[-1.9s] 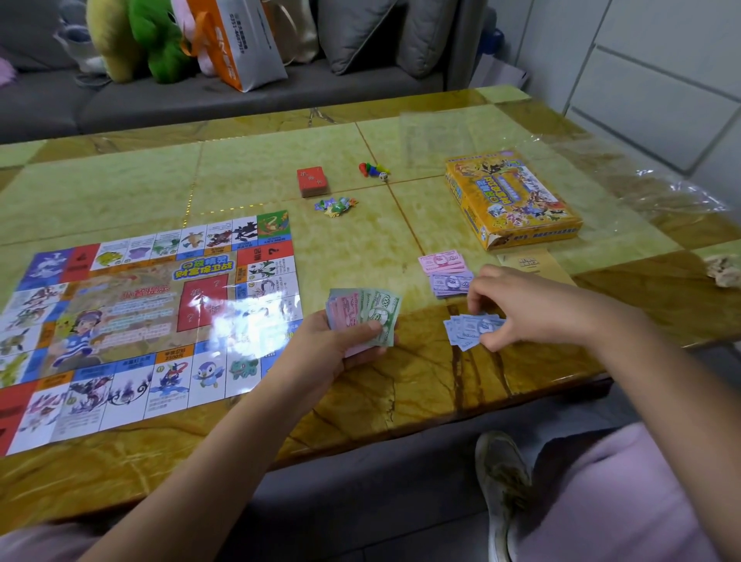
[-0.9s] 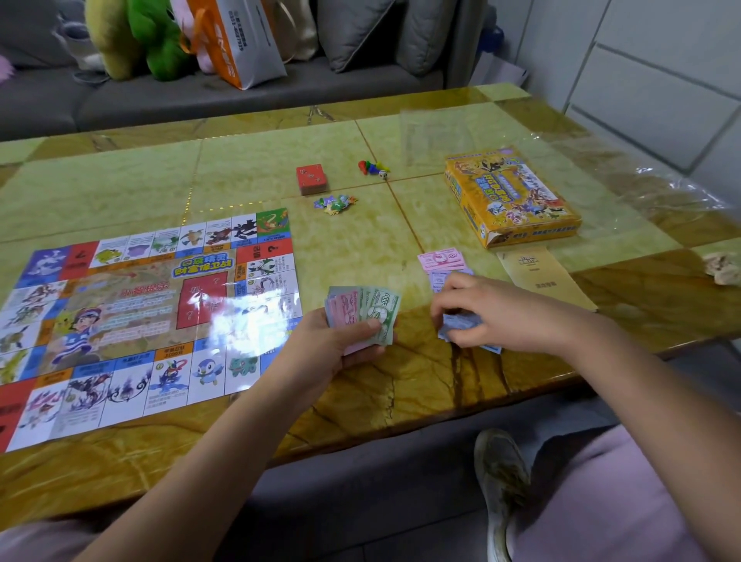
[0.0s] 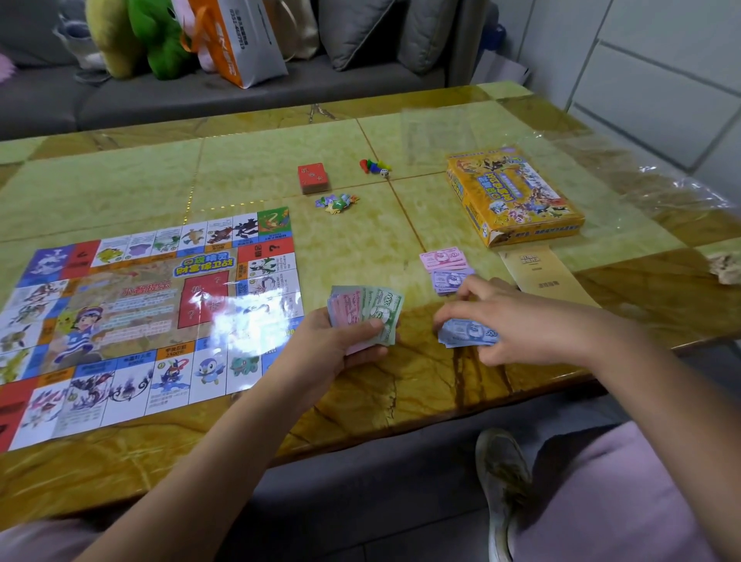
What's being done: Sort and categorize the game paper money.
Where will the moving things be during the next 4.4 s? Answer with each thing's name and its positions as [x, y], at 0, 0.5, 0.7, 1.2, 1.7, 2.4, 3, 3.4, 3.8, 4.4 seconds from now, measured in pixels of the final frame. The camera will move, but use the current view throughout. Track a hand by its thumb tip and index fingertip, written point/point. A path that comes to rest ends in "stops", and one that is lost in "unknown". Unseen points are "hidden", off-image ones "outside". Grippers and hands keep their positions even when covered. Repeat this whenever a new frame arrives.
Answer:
mixed bunch of play money: [365, 314] [365, 314] [366, 314] [366, 315] [371, 317] [364, 317] [369, 320] [380, 326] [400, 344] [389, 334]
blue play money stack: [467, 333] [457, 336] [461, 335] [460, 320] stops
green play money notes: [384, 314] [386, 314] [386, 314] [387, 315] [389, 316] [427, 341] [439, 351] [442, 351] [455, 362] [461, 355]
left hand: [382, 319]/[383, 312] [382, 320]/[383, 312] [383, 320]/[384, 311] [382, 321]/[384, 313] [385, 319]/[392, 313] [408, 343]/[403, 334] [407, 340]/[402, 333] [416, 349]/[408, 337] [430, 364]/[434, 352] [429, 352]/[422, 347]
right hand: [475, 348]/[427, 324] [463, 334]/[431, 328] [458, 346]/[432, 332] [452, 329]/[436, 321] [438, 292]/[435, 291] [430, 333]/[429, 310] [449, 351]/[444, 326] [442, 339]/[447, 332] [461, 354]/[456, 328] [463, 352]/[471, 336]

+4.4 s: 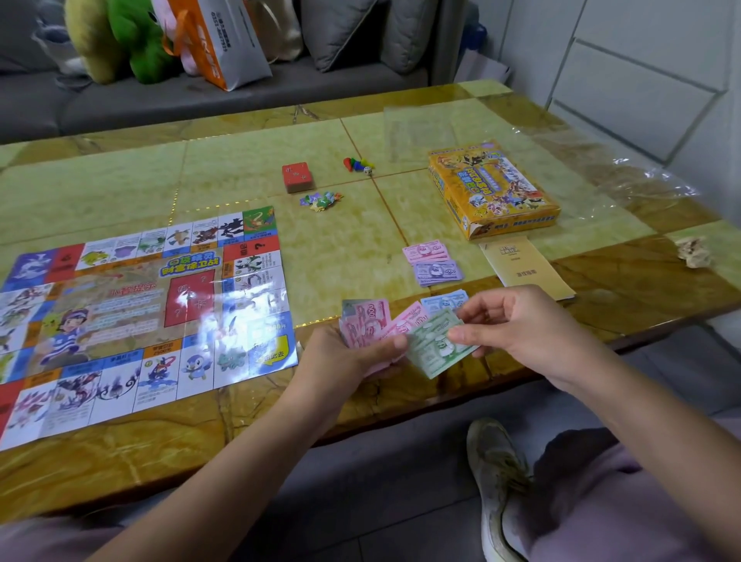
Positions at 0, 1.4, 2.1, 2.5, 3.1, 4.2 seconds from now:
mixed bunch of play money: [370, 323] [371, 328] [377, 330] [377, 336] [340, 314] [300, 292]
green play money notes: [441, 342] [465, 343] [457, 339] [464, 334] stops
pink play money notes: hidden hidden hidden [417, 330] [381, 313] [351, 300]
left hand: [409, 339]/[404, 335] [396, 332]/[391, 329] [396, 334]/[399, 332] [393, 329]/[407, 328] [362, 322]/[362, 316] [334, 302]/[330, 291]
right hand: [442, 338]/[449, 323] [462, 358]/[434, 340] [436, 331]/[434, 319] [411, 319]/[417, 321] [371, 308]/[379, 294] [348, 300]/[340, 280]

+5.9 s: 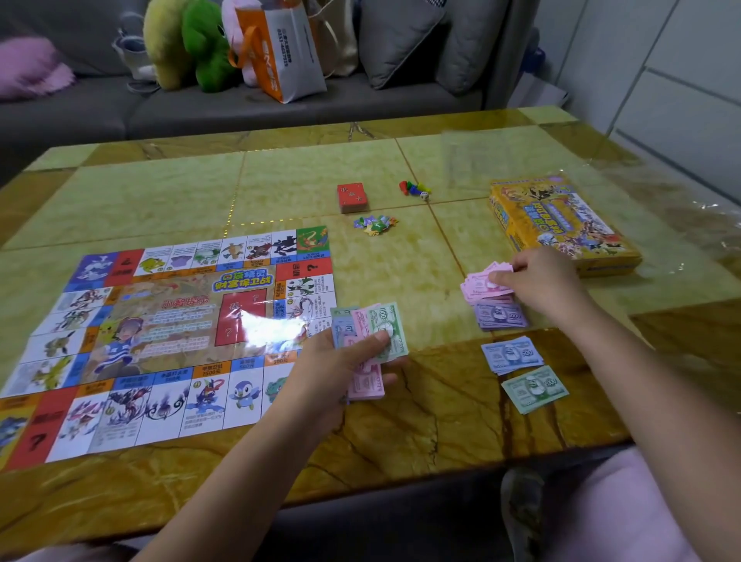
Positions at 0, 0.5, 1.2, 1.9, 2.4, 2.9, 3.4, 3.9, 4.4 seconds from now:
pink play money stack: [484, 291] [476, 283] [469, 280] [466, 281] [471, 279] [480, 284] [481, 289] stops
pink play money notes: [489, 280] [476, 281] [470, 280] [467, 281] [471, 279] [480, 283] [480, 288] hidden hidden
right hand: [489, 273]/[509, 282] [479, 267]/[501, 258] [476, 296]/[456, 273] [476, 295]/[439, 297] [454, 297]/[447, 294] [478, 286]/[467, 287] [477, 290]/[467, 285] [504, 330]/[492, 308] [490, 319]/[482, 298]

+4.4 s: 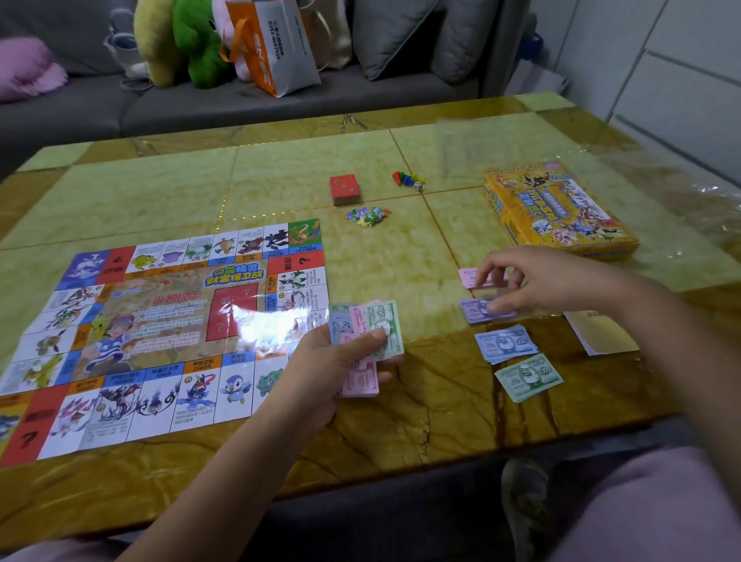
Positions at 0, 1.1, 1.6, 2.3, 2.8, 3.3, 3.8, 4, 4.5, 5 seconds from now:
mixed bunch of play money: [364, 341] [379, 342] [380, 364] [395, 359] [425, 391] [422, 385] [428, 392] [429, 396] [428, 388] [424, 378]
green play money notes: hidden [403, 330] [421, 339] [453, 310] [428, 345] [422, 337] [430, 338] [433, 338] [429, 328] [425, 322]
left hand: [386, 333]/[386, 323] [395, 349]/[401, 335] [382, 336]/[411, 340] [409, 367]/[423, 358] [430, 403]/[443, 377] [421, 394]/[434, 369] [426, 400]/[439, 370] [423, 408]/[441, 372] [429, 397]/[436, 356] [426, 389]/[439, 356]
right hand: [484, 308]/[475, 288] [397, 309]/[402, 301] [410, 330]/[416, 335] [446, 303]/[444, 290] [419, 329]/[409, 332] [435, 347]/[437, 331] [441, 328]/[438, 319] [441, 325]/[439, 317] [457, 339]/[437, 303] [465, 344]/[443, 301]

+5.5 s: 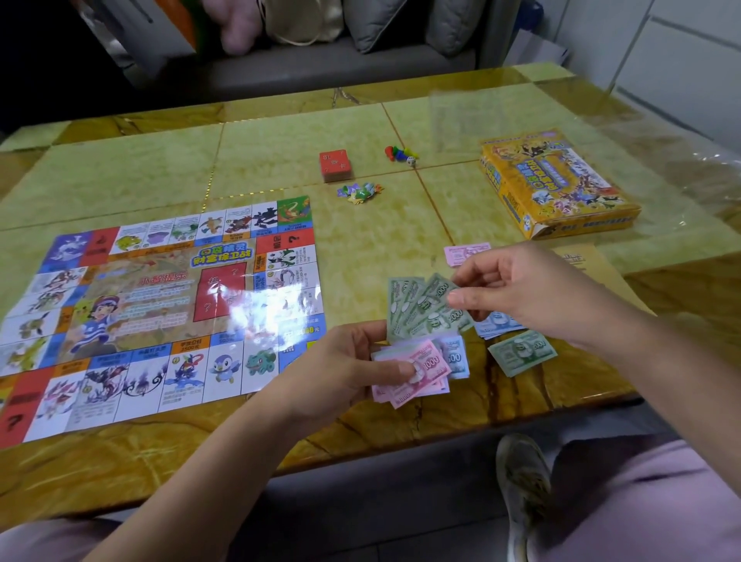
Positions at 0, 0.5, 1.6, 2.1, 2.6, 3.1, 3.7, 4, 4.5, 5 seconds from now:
mixed bunch of play money: [419, 366] [423, 374] [416, 378] [350, 299] [383, 319] [370, 313] [373, 317] [386, 323] [408, 336] [376, 303]
green play money notes: [426, 306] [423, 317] [425, 347] [419, 326] [407, 333] [540, 348] [536, 355] [534, 355] [528, 358] [519, 364]
left hand: [414, 374]/[429, 340] [424, 383]/[433, 350] [414, 382]/[420, 358] [351, 304]/[363, 283] [387, 320]/[404, 308] [373, 315]/[384, 305] [376, 317]/[385, 310] [389, 325]/[402, 315] [433, 364]/[425, 328] [392, 330]/[396, 305]
right hand: [440, 299]/[444, 295] [429, 323]/[438, 309] [425, 335]/[420, 336] [426, 314]/[428, 314] [407, 329]/[397, 325] [541, 340]/[535, 341] [522, 344]/[516, 343] [520, 346]/[531, 326] [428, 351]/[434, 348] [427, 323]/[418, 318]

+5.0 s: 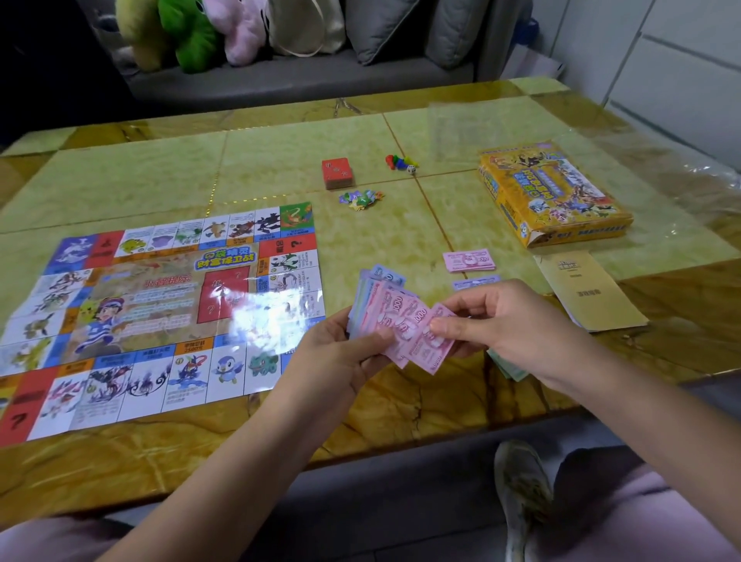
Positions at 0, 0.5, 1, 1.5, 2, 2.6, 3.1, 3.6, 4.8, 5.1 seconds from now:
mixed bunch of play money: [377, 306] [385, 307] [375, 314] [378, 320] [374, 313] [357, 309] [358, 309] [365, 314] stops
pink play money stack: [469, 260] [469, 260] [469, 260] [469, 260] [469, 260] [469, 260] [468, 258] [454, 260] stops
pink play money notes: [419, 333] [419, 338] [417, 353] [421, 352] [423, 337] [473, 248] [470, 255] [454, 259] stops
left hand: [393, 332]/[396, 307] [391, 322]/[405, 314] [402, 346]/[393, 315] [403, 342]/[401, 324] [401, 334]/[402, 319] [374, 320]/[377, 309] [375, 320]/[378, 309] [379, 323]/[387, 313] [377, 319]/[390, 310] [370, 315]/[390, 308]
right hand: [427, 326]/[418, 320] [427, 334]/[431, 323] [421, 342]/[416, 330] [422, 341]/[422, 327] [424, 319]/[421, 313] [484, 243]/[488, 245] [485, 267]/[449, 243] [462, 266]/[424, 263] [447, 267]/[435, 272] [448, 267]/[430, 272]

